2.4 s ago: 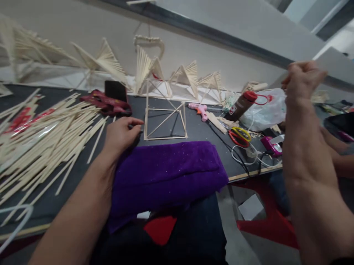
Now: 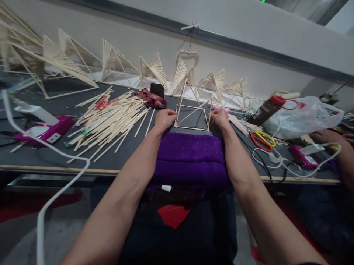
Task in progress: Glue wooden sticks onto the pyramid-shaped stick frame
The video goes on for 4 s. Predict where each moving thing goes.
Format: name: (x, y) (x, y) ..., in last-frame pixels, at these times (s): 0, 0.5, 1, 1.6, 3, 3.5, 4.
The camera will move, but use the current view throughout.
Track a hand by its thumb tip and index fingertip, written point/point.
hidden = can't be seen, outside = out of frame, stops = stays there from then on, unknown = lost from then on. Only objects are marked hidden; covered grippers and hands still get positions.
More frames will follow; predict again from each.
right hand: (210, 115)/(209, 117) (209, 114)/(208, 115) (218, 104)/(217, 105) (212, 109)/(212, 109) (217, 105)/(217, 107) (217, 105)/(218, 106) (211, 105)/(212, 107)

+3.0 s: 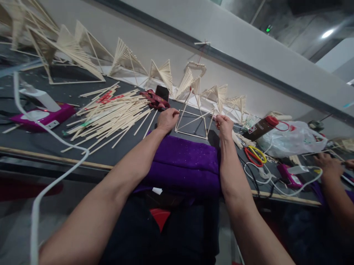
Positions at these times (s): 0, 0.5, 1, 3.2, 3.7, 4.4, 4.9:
left hand: (177, 116)/(179, 114) (177, 115)/(180, 114) (178, 117)/(181, 116) (194, 89)/(195, 87) (192, 89)/(193, 89) (192, 97)/(193, 92) (195, 92)/(195, 90)
right hand: (217, 117)/(217, 118) (218, 117)/(218, 118) (212, 116)/(212, 118) (215, 109)/(214, 105) (213, 109)/(211, 106) (207, 125)/(208, 124) (212, 118)/(212, 119)

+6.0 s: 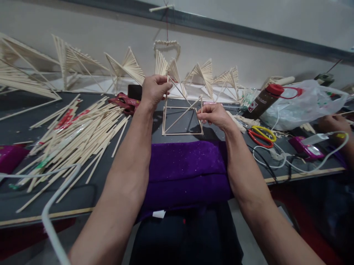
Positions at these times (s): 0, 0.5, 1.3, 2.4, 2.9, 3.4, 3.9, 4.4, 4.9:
folded purple towel: (187, 174) (187, 174) (187, 174) (187, 174) (185, 176) (184, 177) (182, 180) (182, 181) (187, 181)
left hand: (172, 87)/(171, 83) (163, 117)/(164, 113) (167, 137)/(164, 132) (166, 137)/(165, 132) (180, 145)/(177, 136) (188, 166)/(193, 161) (191, 170)/(194, 166) (191, 173)/(192, 166) (174, 142)/(170, 134)
right hand: (197, 117)/(198, 117) (210, 122)/(209, 122) (205, 137)/(204, 137) (205, 138)/(207, 140) (219, 125)/(217, 127) (219, 139)/(216, 137) (216, 133)/(215, 133) (222, 128)/(222, 129) (212, 130)/(212, 129)

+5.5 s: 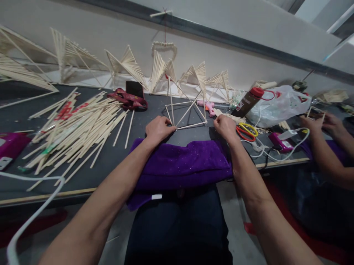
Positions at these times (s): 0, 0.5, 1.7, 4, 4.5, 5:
pyramid-shaped wooden stick frame: (186, 110) (189, 111) (174, 110) (173, 113) (172, 111) (172, 108)
left hand: (175, 127)/(170, 125) (186, 128)/(176, 124) (162, 125)/(158, 126) (161, 126)/(157, 127) (161, 128)/(156, 124) (159, 126)/(155, 123)

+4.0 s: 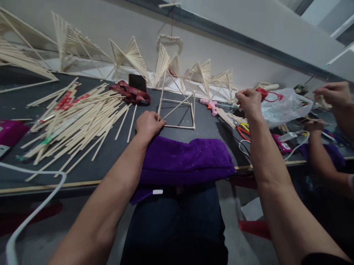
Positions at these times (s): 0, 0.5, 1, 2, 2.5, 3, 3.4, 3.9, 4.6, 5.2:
left hand: (164, 122)/(160, 123) (164, 123)/(159, 119) (162, 122)/(157, 118) (186, 112)/(182, 111) (184, 118)/(180, 113) unknown
right hand: (235, 96)/(233, 97) (209, 118)/(209, 119) (202, 124)/(201, 125) (185, 108)/(186, 106) (180, 112)/(177, 107) (181, 116)/(181, 114) (186, 117)/(185, 116) (195, 115)/(195, 117) (205, 129)/(204, 129) (209, 118)/(207, 115)

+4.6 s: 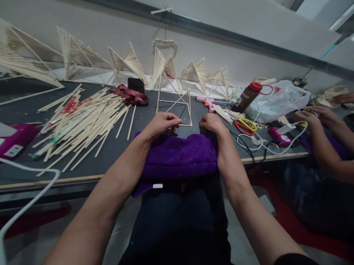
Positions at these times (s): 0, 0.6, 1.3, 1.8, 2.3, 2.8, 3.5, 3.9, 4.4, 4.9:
left hand: (183, 122)/(180, 125) (180, 120)/(178, 123) (174, 129)/(175, 130) (173, 125)/(173, 128) (184, 117)/(185, 124) (183, 116)/(182, 120) (157, 98)/(157, 104) (186, 120)/(183, 121) (183, 117)/(179, 120) (183, 118)/(177, 122)
right hand: (202, 126)/(201, 126) (205, 114)/(203, 111) (182, 135)/(179, 137) (182, 126)/(181, 128) (184, 117)/(183, 118) (183, 120)/(178, 115) (209, 104)/(208, 107) (184, 117)/(178, 113) (187, 115)/(179, 112) (185, 115)/(177, 114)

